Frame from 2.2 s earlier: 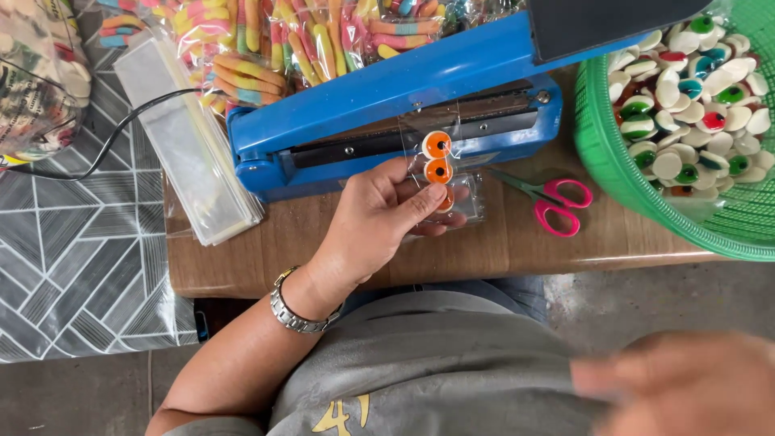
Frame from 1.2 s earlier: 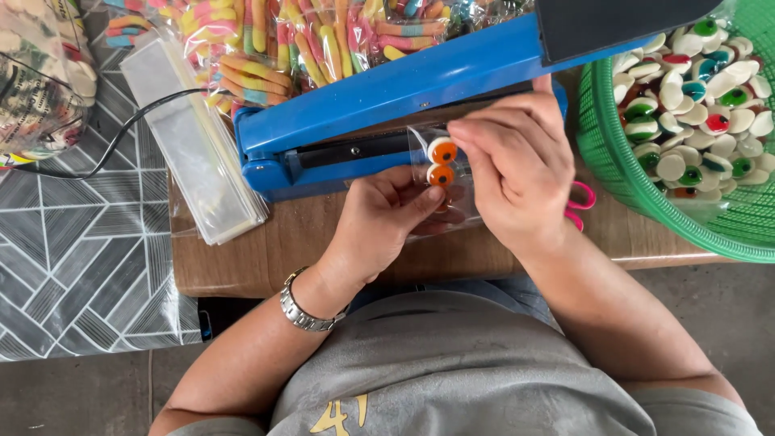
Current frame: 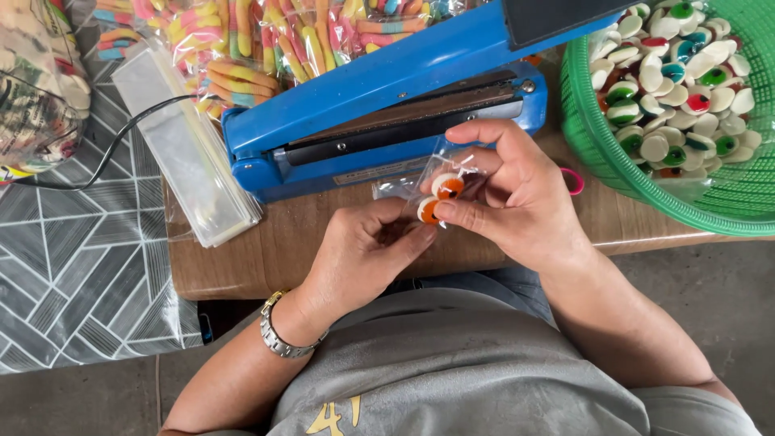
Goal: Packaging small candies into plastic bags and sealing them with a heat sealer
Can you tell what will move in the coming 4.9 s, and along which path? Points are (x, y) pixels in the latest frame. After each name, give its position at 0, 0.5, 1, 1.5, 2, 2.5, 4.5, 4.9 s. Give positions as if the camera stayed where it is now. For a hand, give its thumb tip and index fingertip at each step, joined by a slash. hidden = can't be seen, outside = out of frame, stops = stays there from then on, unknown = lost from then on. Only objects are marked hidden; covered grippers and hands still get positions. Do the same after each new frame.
clear packet of three orange eyeball gummies: (440, 197) (537, 236) hidden hidden hidden hidden hidden hidden
small clear plastic bag: hidden (425, 196) (425, 196) (425, 196) (430, 194) (435, 203) (415, 220) (414, 223)
left hand: (430, 228)/(429, 235) (439, 301)/(453, 254) (393, 261)/(409, 268) (417, 273)/(428, 255) (403, 224)/(406, 207) (421, 222)/(417, 222) (416, 218)/(407, 218) (415, 221)/(407, 218)
right hand: (438, 212)/(452, 139) (568, 267)/(558, 163) unknown

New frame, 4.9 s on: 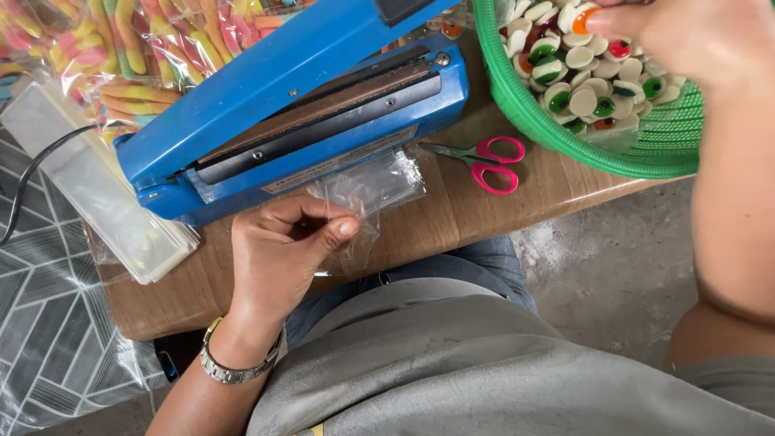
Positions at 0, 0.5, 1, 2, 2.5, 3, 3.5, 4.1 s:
small clear plastic bag: (349, 228) (384, 230) (393, 234) (398, 230) (386, 231) (383, 233) (386, 231) (396, 232)
orange eyeball gummy: (584, 19) (443, 167) (409, 195) (419, 200) (401, 206) (384, 220) hidden hidden
left hand: (358, 222)/(349, 220) (395, 226)/(388, 213) (404, 237)/(400, 212) (406, 238)/(402, 212) (397, 235)/(393, 207) (388, 238)/(403, 217) (378, 220)/(389, 205) (398, 235)/(405, 226)
right hand: (590, 19)/(605, 16) (448, 171)/(440, 146) (408, 198)/(404, 188) (417, 204)/(415, 195) (406, 250)/(396, 196) (399, 238)/(393, 217) (385, 238)/(387, 225) (396, 229)/(393, 230)

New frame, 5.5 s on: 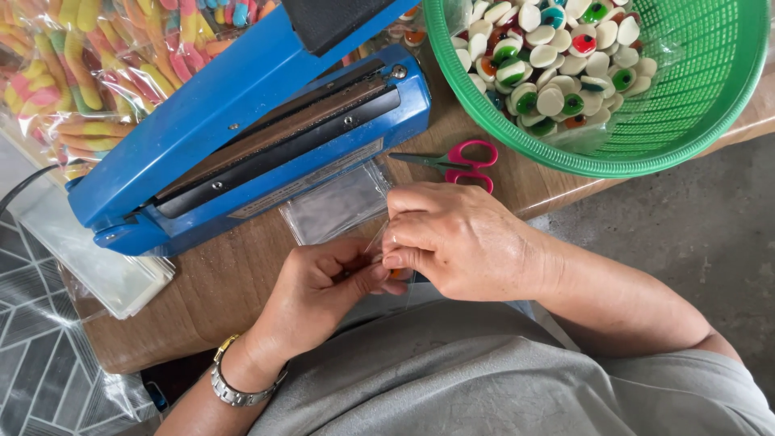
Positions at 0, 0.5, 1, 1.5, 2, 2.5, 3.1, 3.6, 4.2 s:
small clear plastic bag: (387, 252) (369, 234) (378, 230) (387, 238) (376, 248) (369, 256) (362, 252) (357, 253) (358, 243)
orange eyeball gummy: (397, 271) (371, 241) (373, 239) (382, 250) (374, 257) hidden hidden hidden hidden
orange eyeball gummy: hidden hidden (475, 109) (389, 212) (381, 244) (368, 256) (358, 241) (356, 237) (358, 232)
left hand: (387, 269)/(399, 263) (370, 257)/(378, 231) (379, 260)/(384, 224) (389, 270)/(394, 232) (396, 265)/(393, 244) (373, 256)/(375, 214) (374, 255)/(371, 262) (363, 255)/(362, 216) (370, 262)/(372, 253)
right hand: (382, 253)/(399, 255) (526, 66)/(508, 45) (474, 128)/(476, 101) (409, 197)/(381, 205) (381, 242)/(386, 231) (359, 237)/(367, 238) (358, 229)/(367, 229) (359, 223)/(368, 225) (359, 219)/(372, 220)

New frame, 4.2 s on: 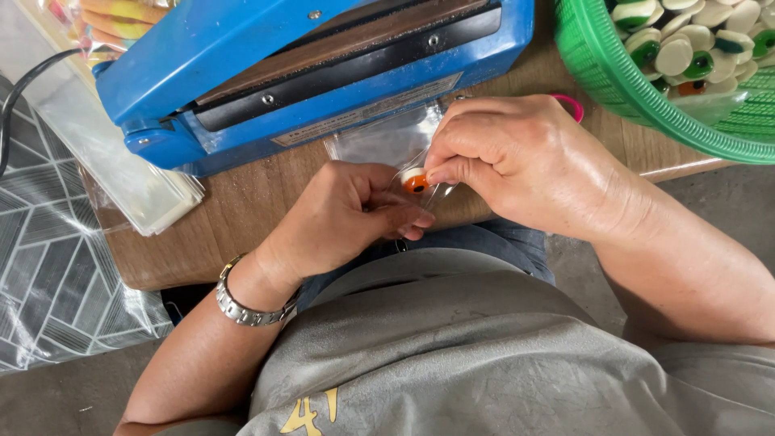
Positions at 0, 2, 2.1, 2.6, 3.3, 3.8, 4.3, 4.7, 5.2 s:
small clear plastic bag: (414, 194) (430, 193) (433, 195) (426, 190) (439, 197) (437, 195) (429, 194) (422, 188) (415, 177)
orange eyeball gummy: (415, 182) (423, 202) (427, 203) (420, 200) (428, 209) (430, 205) (427, 198) (416, 200) (409, 192)
orange eyeball gummy: hidden hidden hidden outside (498, 146) (476, 158) (450, 172) (434, 180) (422, 170)
left hand: (420, 217)/(423, 208) (427, 223)/(443, 201) (431, 225)/(446, 200) (427, 223)/(439, 198) (432, 233)/(453, 198) (430, 228)/(455, 186) (432, 222)/(440, 188) (433, 214)/(428, 206) (432, 206)/(420, 191)
right hand: (423, 167)/(439, 171) outside outside outside (494, 149)/(504, 125) (472, 169)/(487, 138) (452, 189)/(447, 163) (435, 184)/(435, 167) (427, 168)/(433, 143)

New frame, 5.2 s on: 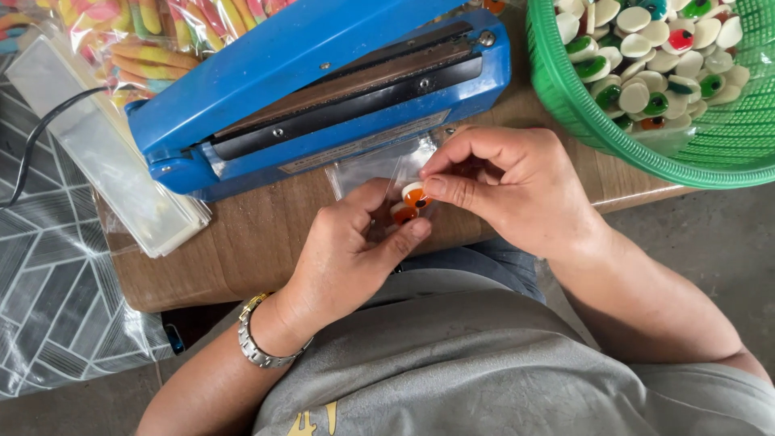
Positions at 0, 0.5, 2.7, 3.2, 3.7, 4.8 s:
small clear plastic bag: (409, 201) (389, 189) (371, 128) stops
orange eyeball gummy: (398, 227) (396, 219) (391, 167) stops
orange eyeball gummy: (403, 214) (393, 200) (372, 138) stops
orange eyeball gummy: (415, 195) (394, 181) (370, 107) stops
blue heat sealer with hinged arm: (325, 79) (325, 79) hidden (326, 94) (332, 95) (336, 98)
left hand: (425, 228)/(414, 214) (375, 195)/(386, 161) (390, 156)/(407, 151) (391, 154)/(405, 156) (396, 167)/(413, 165) (399, 171)/(410, 165)
right hand: (420, 193)/(425, 171) (396, 153)/(412, 124) unknown

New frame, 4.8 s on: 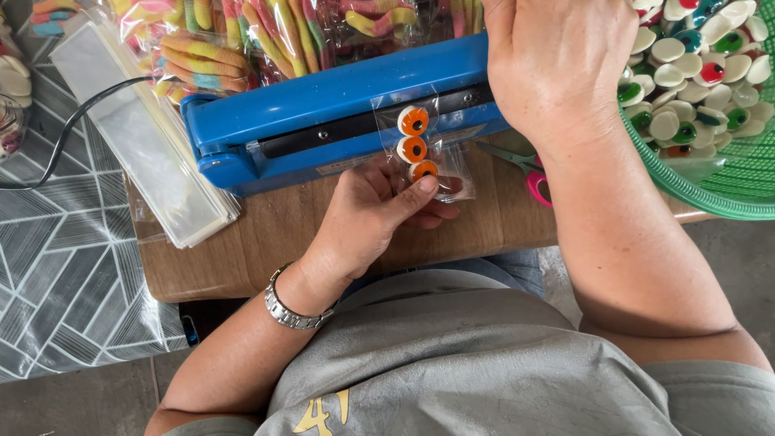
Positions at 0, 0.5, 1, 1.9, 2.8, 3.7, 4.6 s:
small clear plastic bag: (411, 140) (411, 140) (411, 140) (404, 147) (418, 126) (439, 181) (440, 185)
orange eyeball gummy: (423, 173) (423, 171) (423, 174) (416, 173) (436, 161) hidden hidden
orange eyeball gummy: (412, 149) (412, 148) (411, 150) (405, 152) (419, 132) (427, 198) (438, 204)
orange eyeball gummy: (413, 120) (413, 119) (413, 121) (420, 118) (418, 95) (444, 171) (443, 172)
blue heat sealer with hinged arm: (371, 104) (372, 102) (375, 91) (378, 82) stops
left hand: (435, 180)/(442, 174) (433, 180)/(442, 170) (429, 177)/(438, 173) (425, 180)/(426, 184) (444, 158)/(436, 106) (448, 217)/(444, 221) (441, 216)/(437, 218)
right hand: outside/(527, 19) outside/(526, 12) outside (368, 232)/(377, 92) (512, 121)/(502, 101) (433, 194)/(445, 165) (436, 193)/(446, 152)

